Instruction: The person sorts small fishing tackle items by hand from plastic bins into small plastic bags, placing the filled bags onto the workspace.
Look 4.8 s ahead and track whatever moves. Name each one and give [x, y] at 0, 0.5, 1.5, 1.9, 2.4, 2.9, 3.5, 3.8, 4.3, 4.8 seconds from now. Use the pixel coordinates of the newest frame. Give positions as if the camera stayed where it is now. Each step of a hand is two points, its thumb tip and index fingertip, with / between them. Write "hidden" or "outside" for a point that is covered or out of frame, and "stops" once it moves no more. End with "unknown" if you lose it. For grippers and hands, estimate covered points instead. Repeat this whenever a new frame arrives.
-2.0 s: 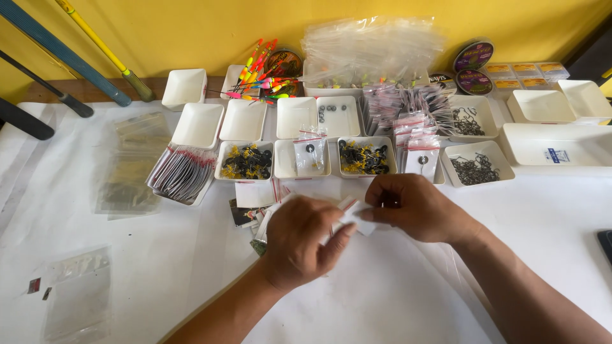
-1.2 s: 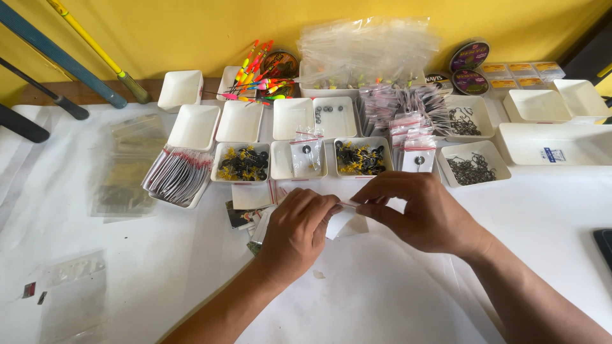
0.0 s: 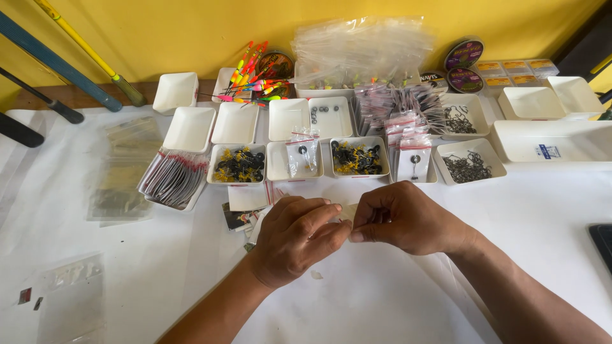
small zip bag with white card: [344, 222] [346, 223] [338, 209] [336, 204] [343, 208] [345, 209] [346, 209] [344, 209] [311, 193] [306, 193]
left hand: [339, 213]/[348, 225] [338, 214]/[345, 229] [356, 223]/[344, 207] [346, 215]/[338, 183] [346, 216]/[350, 195] [347, 217]/[350, 198] [350, 220]/[347, 194] [347, 219]/[345, 193] [331, 198]/[316, 173] [326, 197]/[309, 171]
right hand: [350, 236]/[362, 236] [353, 230]/[358, 233] [350, 208]/[352, 211] [350, 208]/[353, 209] [351, 211]/[350, 191] [348, 218]/[350, 190] [347, 210]/[349, 186] [354, 210]/[350, 183] [379, 150]/[374, 144] [354, 165]/[353, 154]

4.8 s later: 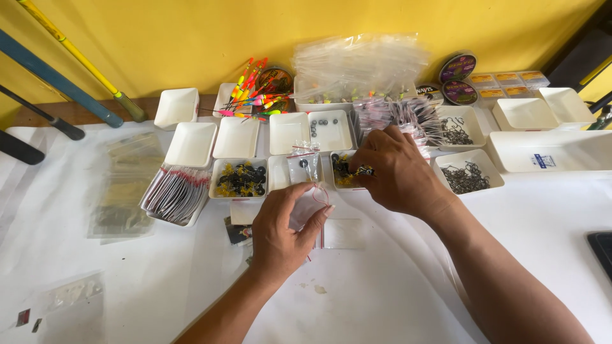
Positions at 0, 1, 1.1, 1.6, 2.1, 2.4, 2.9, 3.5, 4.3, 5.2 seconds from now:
small zip bag with white card: [309, 207] [318, 212] [317, 211] [319, 212] [318, 211] [317, 211] [310, 208] [312, 210] [317, 187] [302, 171]
black and yellow tackle piece: hidden hidden hidden hidden [365, 155] [369, 155] [345, 183] [321, 204] [332, 183] [306, 166]
left hand: [328, 211]/[311, 185] [337, 216]/[322, 189] [336, 217]/[321, 189] [336, 217]/[321, 190] [335, 218]/[322, 191] [335, 218]/[322, 190] [332, 211]/[315, 188] [335, 216]/[318, 190] [333, 213]/[294, 180] [331, 209]/[303, 229]
right hand: [355, 178]/[353, 167] [367, 152]/[363, 140] [373, 156]/[371, 149] [377, 174]/[376, 166] [376, 154]/[373, 152] [379, 152]/[377, 148] [353, 181]/[358, 179] [333, 204]/[330, 206] [341, 179]/[341, 181] [310, 185]/[303, 148]

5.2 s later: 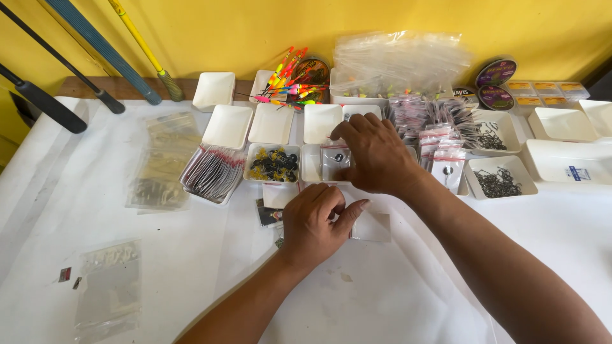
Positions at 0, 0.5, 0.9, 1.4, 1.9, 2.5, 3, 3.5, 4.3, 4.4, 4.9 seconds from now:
small zip bag with white card: [371, 227] [371, 227] [371, 227] [371, 227] [371, 224] [386, 191] [374, 205] [396, 193] [385, 228] [381, 215] [367, 207]
black and yellow tackle piece: [338, 158] [340, 145] [335, 155] stops
left hand: [368, 200]/[338, 217] [365, 198]/[339, 216] [366, 199]/[339, 215] [365, 201]/[339, 217] [364, 201]/[342, 215] [358, 202]/[349, 199] [360, 201]/[362, 202] [374, 211]/[373, 187] [375, 218]/[381, 226] [380, 217]/[384, 228] [380, 222]/[375, 212]
right hand: [340, 177]/[337, 140] [341, 163]/[340, 122] [342, 172]/[345, 123] [385, 232]/[381, 206] [384, 222]/[388, 210] [407, 193]/[400, 183] [394, 206]/[389, 189] [406, 207]/[409, 208] [381, 225]/[391, 232] [386, 215]/[393, 223] [384, 211]/[386, 216]

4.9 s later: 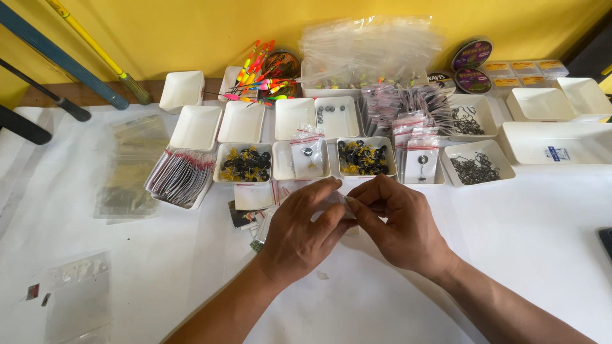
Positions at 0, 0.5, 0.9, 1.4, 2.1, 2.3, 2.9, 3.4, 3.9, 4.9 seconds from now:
small zip bag with white card: [337, 204] [346, 208] [351, 207] [356, 210] [352, 206] [353, 209] [339, 201] [324, 195] [319, 191] [320, 191]
left hand: [352, 219]/[344, 209] [357, 219]/[351, 212] [355, 219]/[358, 209] [358, 223]/[360, 191] [352, 216]/[354, 185] [351, 218]/[356, 192] [339, 206]/[347, 184] [334, 201]/[330, 176] [331, 198]/[325, 172] [334, 199]/[325, 170]
right hand: [355, 206]/[358, 212] [357, 211]/[359, 199] [356, 210]/[360, 190] [355, 213]/[358, 191] [362, 210]/[355, 195] [358, 216]/[354, 194] [378, 203]/[372, 178] [391, 154]/[390, 148] [359, 151]/[357, 150] [379, 141]/[388, 132]

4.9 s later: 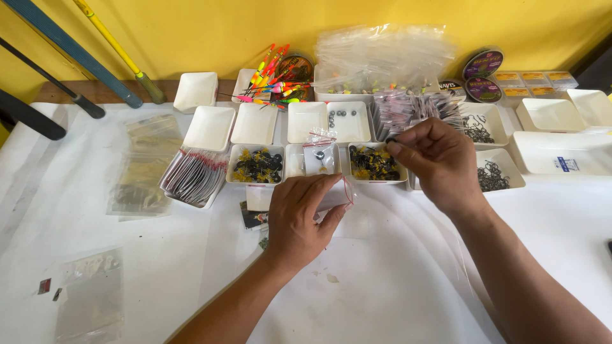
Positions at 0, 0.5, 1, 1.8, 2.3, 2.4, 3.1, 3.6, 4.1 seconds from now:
small zip bag with white card: [337, 195] [335, 196] [338, 197] [331, 197] [347, 167] [347, 152] [319, 160] [322, 148] hidden
stack of filled zip bags: [320, 139] [320, 139] [320, 139] [320, 139] [320, 139] [320, 139] [320, 139] [321, 140] [318, 156]
black and yellow tackle piece: [391, 144] [373, 169] [362, 180] [340, 195] [359, 165] [360, 151] [325, 156] [329, 143] hidden
left hand: [348, 203]/[340, 174] [347, 204]/[338, 176] [351, 204]/[339, 177] [351, 203]/[335, 177] [351, 200]/[318, 180] [349, 203]/[319, 198] [347, 199]/[321, 207] [346, 199]/[322, 207] [336, 189]/[313, 179]
right hand: [394, 147]/[402, 139] [373, 175]/[376, 156] [363, 187]/[364, 173] [346, 195]/[356, 170] [364, 164]/[368, 158] [363, 149]/[368, 143] [324, 172]/[320, 133] [325, 160]/[321, 118] [323, 160]/[310, 128]

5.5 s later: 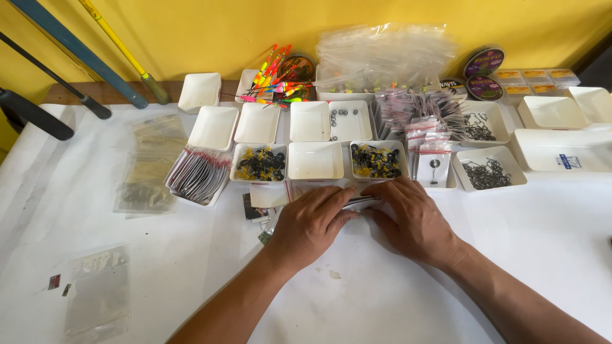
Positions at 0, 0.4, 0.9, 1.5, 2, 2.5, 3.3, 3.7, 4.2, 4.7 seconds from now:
stack of filled zip bags: [361, 202] [364, 204] [362, 195] [359, 139] [324, 142] [326, 144] [362, 143] [365, 138] [344, 137] [336, 139]
small white plastic tray: [316, 161] [316, 161] [316, 161] [316, 161] [314, 161] [316, 163] [319, 167] [325, 165] stops
left hand: [355, 210]/[357, 190] [354, 211]/[355, 199] [338, 193]/[344, 192] [338, 195]/[329, 191] [315, 185]/[315, 179] [316, 186]/[317, 182] [331, 187]/[321, 173] [332, 198]/[322, 170] [343, 199]/[324, 171] [344, 199]/[330, 175]
right hand: [373, 207]/[366, 193] [373, 206]/[361, 194] [362, 207]/[366, 184] [367, 146]/[377, 134] [334, 142]/[335, 130] [335, 147]/[332, 133] [371, 151]/[374, 139] [375, 145]/[377, 132] [353, 139]/[351, 126] [343, 141]/[337, 120]

